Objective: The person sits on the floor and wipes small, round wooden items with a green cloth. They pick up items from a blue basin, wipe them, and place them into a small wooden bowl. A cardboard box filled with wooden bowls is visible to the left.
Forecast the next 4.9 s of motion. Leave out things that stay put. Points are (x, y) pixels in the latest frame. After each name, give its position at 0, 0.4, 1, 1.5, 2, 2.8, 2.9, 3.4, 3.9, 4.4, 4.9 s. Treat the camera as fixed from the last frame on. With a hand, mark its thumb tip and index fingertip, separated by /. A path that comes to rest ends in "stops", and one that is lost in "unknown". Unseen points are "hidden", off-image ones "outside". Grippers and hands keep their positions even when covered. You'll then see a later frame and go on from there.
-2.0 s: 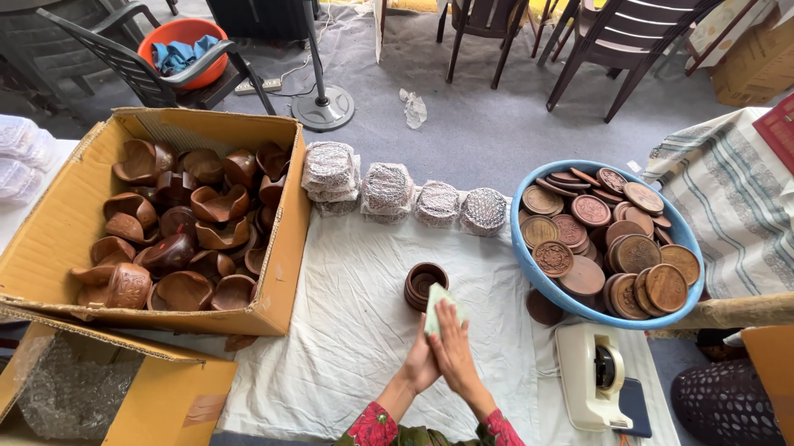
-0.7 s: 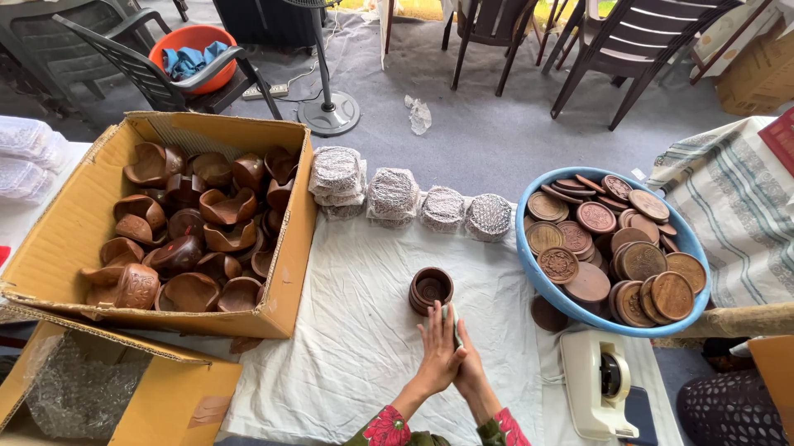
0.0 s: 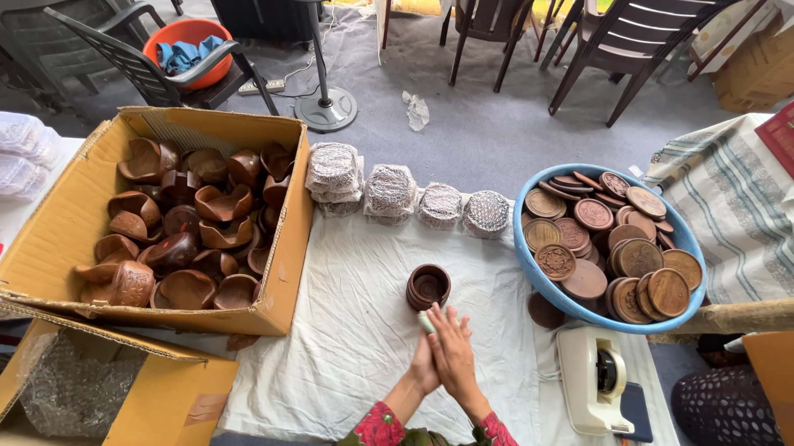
green cloth: (427, 322) (439, 317) (458, 308) (452, 333) (419, 343) (447, 371) (448, 355) (451, 350) (454, 357) (474, 353) (471, 356)
small reddish wooden coaster: hidden hidden hidden (443, 357) hidden hidden hidden (442, 352) (420, 341) (424, 293) (430, 290)
left hand: (425, 321)/(456, 312) (416, 313)/(460, 309) (463, 343)/(454, 305) (425, 316)/(442, 307) (399, 310)/(435, 303) (464, 357)/(442, 304) (448, 347)/(436, 308) (437, 340)/(448, 341) (429, 348)/(425, 330) (434, 309)/(407, 274) (438, 309)/(427, 281)
right hand: (433, 338)/(432, 314) (442, 325)/(441, 294) (464, 320)/(454, 305) (451, 335)/(452, 322) (413, 364)/(413, 330) (457, 345)/(438, 337) (453, 345)/(440, 340) (456, 355)/(457, 339) (450, 362)/(451, 350) (476, 353)/(477, 347) (472, 354)/(473, 348)

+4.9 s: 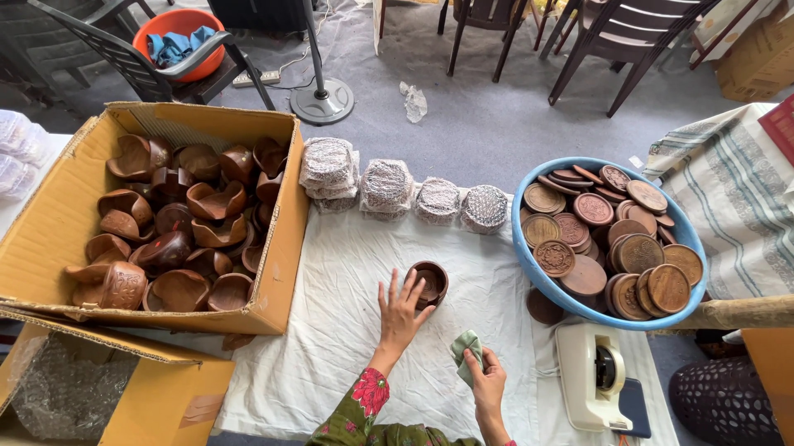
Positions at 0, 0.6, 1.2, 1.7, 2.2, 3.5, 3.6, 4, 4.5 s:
green cloth: (466, 353) (464, 359) (455, 343) stops
small dark wooden coaster: hidden hidden hidden hidden hidden hidden (581, 287) (576, 286) (454, 324)
flower-carved wooden coaster: (553, 258) (553, 258) (553, 258) (553, 258) (551, 250) (610, 245) (587, 252) (570, 258) (570, 258)
left hand: (433, 307)/(422, 279) (420, 319)/(407, 297) (445, 341)/(442, 333) (445, 341)/(442, 330) (445, 338)/(442, 328) (445, 335)/(442, 326) (445, 335)/(442, 325) (446, 337)/(443, 327) (429, 320)/(443, 326)
right hand: (468, 352)/(468, 346) (472, 352)/(464, 351) (499, 320)/(506, 303) (564, 270)/(576, 256) (549, 259)/(570, 258) (614, 258)/(661, 250) (607, 263)/(620, 251) (569, 292)/(581, 269) (467, 319)/(465, 309)

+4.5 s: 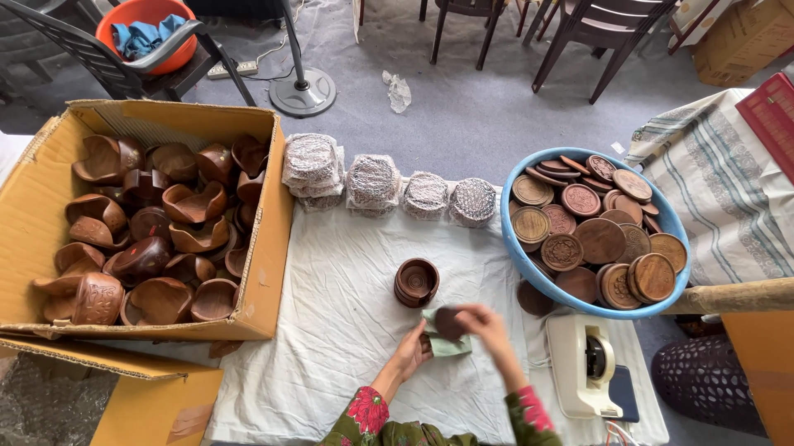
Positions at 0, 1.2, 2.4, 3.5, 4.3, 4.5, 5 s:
green cloth: (447, 339) (459, 339) (438, 328) (440, 338) (469, 336) (471, 341) (462, 350)
small dark wooden coaster: (449, 323) (434, 342) (426, 338) hidden (435, 331) (422, 289) (420, 283)
left hand: (422, 319)/(437, 324) (429, 330)/(444, 326) (390, 319)/(438, 311) (473, 366)/(457, 315) (445, 353)/(437, 315) (435, 310)/(412, 277) (436, 313)/(425, 288)
right hand: (461, 318)/(459, 308) (467, 327)/(447, 322) (430, 349)/(430, 318) (465, 332)/(453, 322) (488, 326)/(475, 321) (494, 332)/(483, 333) (485, 336)/(473, 338)

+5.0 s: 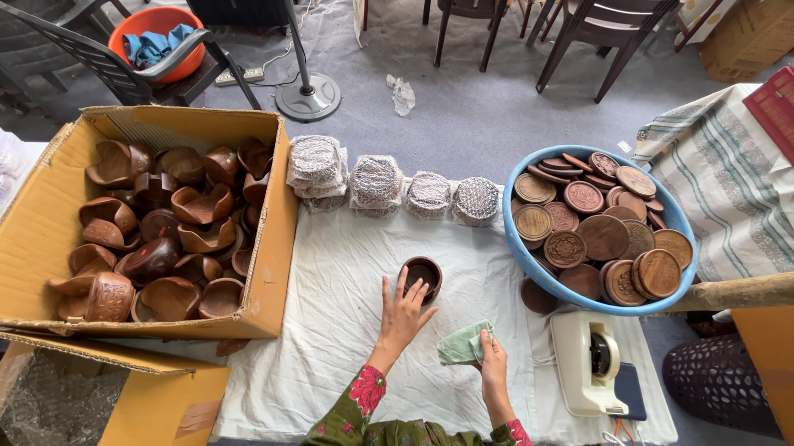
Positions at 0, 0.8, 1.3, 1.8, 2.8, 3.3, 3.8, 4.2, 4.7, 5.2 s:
green cloth: (464, 346) (450, 350) (450, 338) (449, 338) (452, 337) (451, 337) (451, 338) (451, 337) (440, 348) (449, 342)
small ringed wooden coaster: hidden hidden hidden hidden hidden (646, 262) (649, 265) (652, 267) (439, 327) (443, 333)
large plain wooden coaster: (603, 237) (603, 237) (603, 237) (603, 237) (585, 240) hidden hidden hidden hidden hidden
light brown wooden coaster: hidden hidden hidden hidden (547, 207) (547, 207) (547, 207) (547, 207) (547, 207) (479, 280)
left hand: (437, 308)/(425, 283) (453, 351)/(445, 350) (447, 335)/(437, 336) (448, 335)/(437, 334) (449, 335)/(437, 336) (450, 335)/(436, 335) (449, 335)/(437, 336) (448, 334)/(437, 336) (441, 322)/(446, 324) (444, 330)/(441, 327)
right hand: (486, 331)/(475, 333) (463, 332)/(453, 340) (570, 280)/(578, 270) (601, 235)/(646, 233) (614, 243)/(617, 238) (582, 237)/(613, 223) (628, 263)/(660, 252) (654, 269)/(659, 265) (449, 325)/(446, 313) (470, 301)/(491, 273)

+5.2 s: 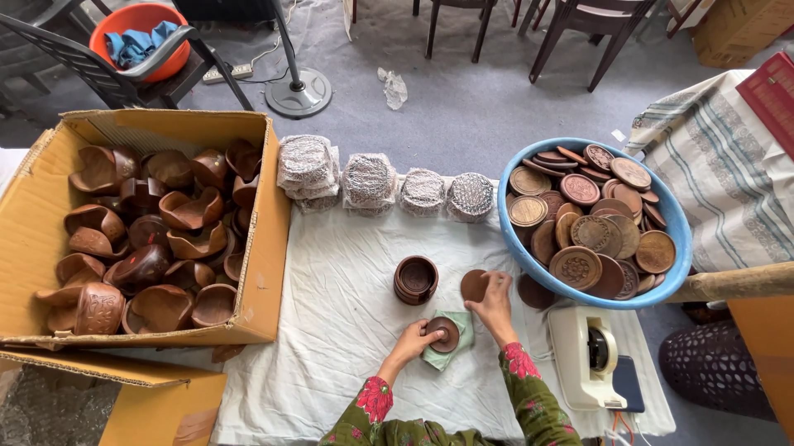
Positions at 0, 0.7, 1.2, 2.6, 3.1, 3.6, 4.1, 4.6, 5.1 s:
green cloth: (448, 343) (449, 345) (456, 332) (447, 309) (427, 321) (420, 319) (452, 332) (443, 320) (446, 315)
small ringed wooden coaster: (442, 334) (443, 337) (450, 325) (434, 312) (420, 333) (431, 324) (442, 316) (431, 334) hidden
light brown wooden coaster: (476, 286) (563, 260) stops
left hand: (443, 332)/(440, 327) (444, 335)/(439, 331) (445, 318)/(451, 308) (444, 324)/(444, 319) (402, 305)/(439, 301) (398, 307)/(436, 301) (420, 315)/(440, 298) (421, 311)/(445, 305) (448, 331)/(433, 301)
right hand: (468, 301)/(489, 273) (563, 259)/(579, 247) (468, 312)/(455, 313) (453, 309)/(446, 299) (426, 332)/(428, 315) (416, 337)/(414, 310) (445, 329)/(447, 312) (443, 323)/(444, 298) (457, 324)/(438, 309)

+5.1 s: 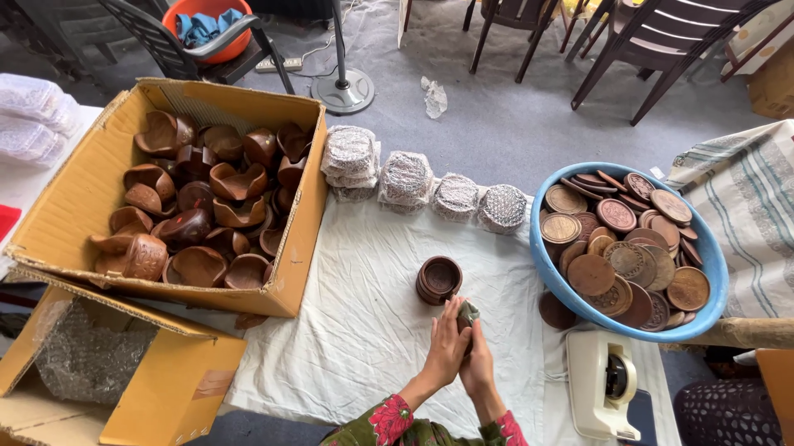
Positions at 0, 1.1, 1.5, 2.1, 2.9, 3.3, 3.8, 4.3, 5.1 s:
green cloth: (468, 316) (489, 358) (479, 362) (475, 363) (464, 349) (447, 360) (443, 360) (443, 357) (445, 354)
left hand: (469, 330)/(458, 300) (441, 302)/(448, 286) (456, 308)/(455, 282) (457, 307)/(453, 295) (450, 330)/(459, 336) (450, 351)/(447, 347) (446, 348)/(444, 345) (446, 345)/(443, 346) (446, 341)/(443, 342)
right hand: (478, 325)/(460, 309) (498, 345)/(496, 336) (487, 347)/(482, 338) (483, 348)/(477, 341) (480, 341)/(478, 331) (502, 335)/(505, 323) (625, 312)/(633, 304) (608, 268)/(668, 261) (667, 253)/(674, 250)

